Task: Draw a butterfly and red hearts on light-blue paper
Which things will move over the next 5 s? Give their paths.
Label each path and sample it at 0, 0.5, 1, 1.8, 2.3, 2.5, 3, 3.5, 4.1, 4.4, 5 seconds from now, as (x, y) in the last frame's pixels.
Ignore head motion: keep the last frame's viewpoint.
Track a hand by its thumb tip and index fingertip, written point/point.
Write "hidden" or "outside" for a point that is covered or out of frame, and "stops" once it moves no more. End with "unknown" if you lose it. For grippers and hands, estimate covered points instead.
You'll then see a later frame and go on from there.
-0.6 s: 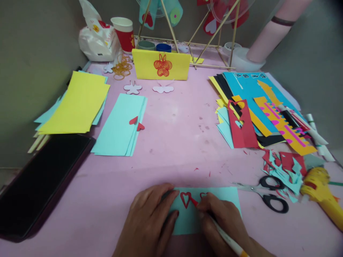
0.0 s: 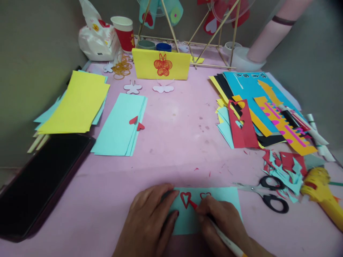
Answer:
right hand: (209, 215)/(204, 223) (208, 220)/(202, 227) (210, 214)/(204, 222) (208, 209)/(202, 216) (208, 211)/(203, 217) (208, 211)/(204, 220) (204, 211)/(200, 218) (203, 208)/(199, 217) (201, 209)/(197, 219) (202, 208)/(198, 220) (205, 213)/(198, 222)

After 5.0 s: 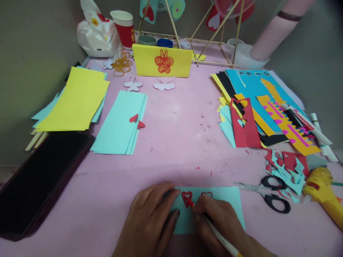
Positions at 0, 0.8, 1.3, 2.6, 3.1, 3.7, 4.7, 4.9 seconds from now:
red marker with white barrel: (217, 232) (216, 234) (217, 235) (218, 232) (217, 232) (217, 231) (211, 226) (212, 230)
right hand: (206, 212)/(200, 221) (205, 214)/(201, 225) (208, 221)/(202, 227) (205, 210)/(200, 219) (205, 210)/(200, 220) (206, 211)/(201, 219) (198, 205)/(192, 210) (199, 205)/(193, 212)

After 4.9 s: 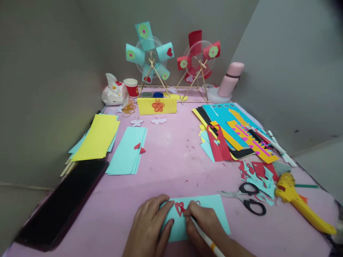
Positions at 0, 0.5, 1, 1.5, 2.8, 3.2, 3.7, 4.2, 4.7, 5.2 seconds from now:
right hand: (192, 214)/(187, 220) (193, 213)/(188, 220) (194, 215)/(190, 223) (194, 218)/(191, 225) (194, 220)/(187, 225) (191, 220)/(187, 224) (191, 220)/(188, 224) (195, 219)/(190, 224) stops

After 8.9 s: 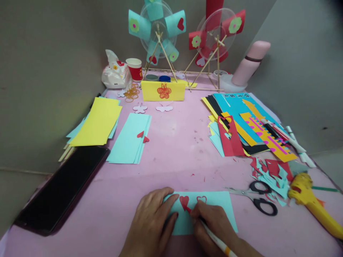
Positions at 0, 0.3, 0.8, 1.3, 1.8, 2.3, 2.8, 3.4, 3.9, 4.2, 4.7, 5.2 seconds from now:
red marker with white barrel: (211, 233) (211, 233) (212, 233) (211, 231) (209, 231) (209, 231) (213, 231) (215, 230) (215, 231) (215, 231) (249, 222) (252, 228)
left hand: (173, 213)/(178, 197) (173, 214)/(178, 198) (173, 213)/(178, 196) (173, 213)/(178, 197) (173, 212)/(178, 197) (173, 213)/(178, 197) (173, 213)/(179, 197) (173, 213)/(179, 197) (173, 214)/(178, 198) (173, 214)/(178, 197) (173, 214)/(176, 194) (180, 224)/(183, 204)
right hand: (201, 219)/(195, 224) (202, 218)/(195, 225) (201, 219)/(195, 225) (200, 216)/(195, 223) (195, 212)/(191, 219) (195, 212)/(192, 219) (201, 212)/(196, 220) (201, 209)/(197, 217) (201, 212)/(197, 220) (201, 212)/(197, 221) (221, 194)/(223, 199) (221, 204)/(223, 209)

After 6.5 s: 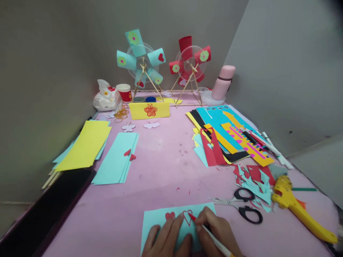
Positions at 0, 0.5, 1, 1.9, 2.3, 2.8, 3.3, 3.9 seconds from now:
red marker with white barrel: (212, 238) (213, 240) (213, 242) (216, 242) (217, 243) (217, 244) stops

